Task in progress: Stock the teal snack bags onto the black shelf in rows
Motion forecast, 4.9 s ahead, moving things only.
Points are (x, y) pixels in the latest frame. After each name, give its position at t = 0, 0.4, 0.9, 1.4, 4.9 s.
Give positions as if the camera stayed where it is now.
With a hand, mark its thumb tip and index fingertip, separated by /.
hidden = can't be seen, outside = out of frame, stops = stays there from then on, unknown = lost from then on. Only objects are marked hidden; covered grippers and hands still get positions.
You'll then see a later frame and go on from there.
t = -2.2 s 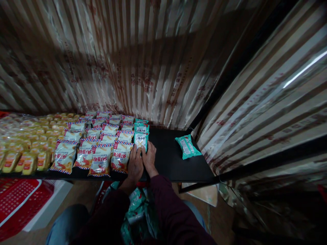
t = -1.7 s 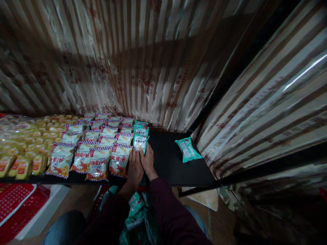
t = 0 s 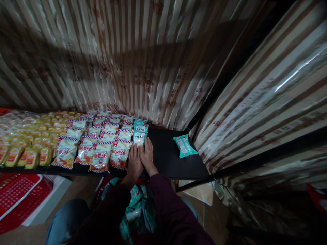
left hand: (142, 157)/(140, 147) (141, 159)/(141, 149) (138, 176)/(141, 165) (133, 191)/(139, 178) (121, 201)/(123, 192)
right hand: (142, 146)/(144, 138) (143, 154)/(144, 148) (138, 173)/(134, 165) (132, 192)/(126, 184) (137, 206)/(134, 206)

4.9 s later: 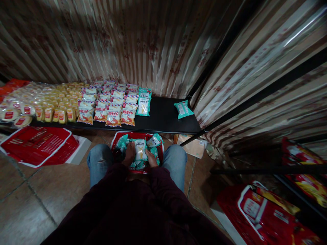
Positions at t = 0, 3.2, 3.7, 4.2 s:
left hand: (133, 146)/(134, 142) (138, 148)/(137, 147) (140, 150)/(139, 146) (142, 148)/(140, 148)

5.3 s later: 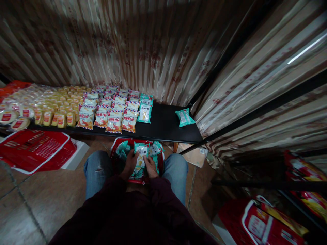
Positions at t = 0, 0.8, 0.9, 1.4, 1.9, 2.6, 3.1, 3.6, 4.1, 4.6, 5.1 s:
teal snack bag: (141, 155) (145, 140) (146, 138) (148, 124) (147, 120) (146, 119) (146, 118) (145, 119) (145, 114) stops
left hand: (139, 151)/(139, 151) (140, 139)/(139, 135) (141, 138)/(138, 133) (144, 135)/(142, 127) (144, 133)/(144, 126) (144, 132)/(144, 123) (143, 133)/(145, 123) (139, 134)/(142, 127) (124, 125)/(124, 117) (122, 121)/(119, 112) (115, 119)/(110, 112)

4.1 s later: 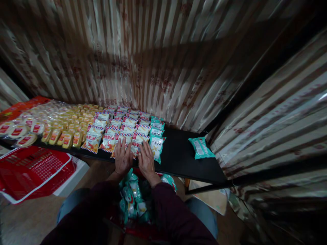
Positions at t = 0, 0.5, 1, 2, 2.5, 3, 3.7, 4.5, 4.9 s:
left hand: (131, 152)/(132, 143) (129, 147)/(127, 136) (122, 144)/(118, 135) (119, 142)/(115, 132) (120, 141)/(116, 131) (121, 140)/(117, 131) (126, 146)/(121, 134) (130, 146)/(126, 135) (130, 147)/(127, 136)
right hand: (140, 154)/(138, 145) (135, 145)/(133, 137) (113, 128)/(113, 125) (116, 123)/(111, 119) (115, 119)/(113, 119) (115, 118)/(113, 118) (131, 153)/(127, 145) (139, 144)/(137, 137) (138, 131)/(135, 126)

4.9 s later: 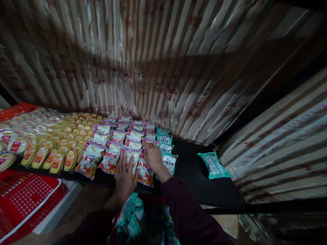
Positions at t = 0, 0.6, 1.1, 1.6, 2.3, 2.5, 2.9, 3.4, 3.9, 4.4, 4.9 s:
left hand: (136, 168)/(133, 156) (136, 167)/(133, 155) (135, 168)/(134, 155) (142, 175)/(143, 163) (143, 176)/(145, 163) (144, 176)/(145, 163) (145, 176)/(145, 162) (142, 175)/(143, 161) (134, 171)/(135, 158) (136, 170)/(137, 157) (137, 168)/(137, 155)
right hand: (146, 148)/(142, 142) (140, 147)/(138, 142) (152, 175)/(151, 163) (147, 182)/(149, 169) (146, 165)/(152, 156) (147, 163)/(153, 153) (148, 157)/(155, 148) (147, 157)/(151, 147) (141, 164)/(141, 152) (142, 166)/(143, 154) (143, 165)/(144, 155)

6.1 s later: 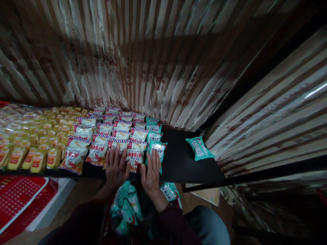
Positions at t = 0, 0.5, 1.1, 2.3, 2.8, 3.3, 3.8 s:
left hand: (128, 161)/(127, 149) (149, 171)/(149, 158) (150, 168)/(151, 156) (150, 167)/(152, 155) (148, 171)/(153, 160) (154, 206)/(159, 199) (126, 203)/(124, 194)
right hand: (144, 165)/(147, 153) (157, 159)/(166, 149) (158, 150)/(165, 143) (166, 137)/(161, 135) (175, 157)/(169, 152) (160, 202)/(154, 199) (151, 220)/(146, 213)

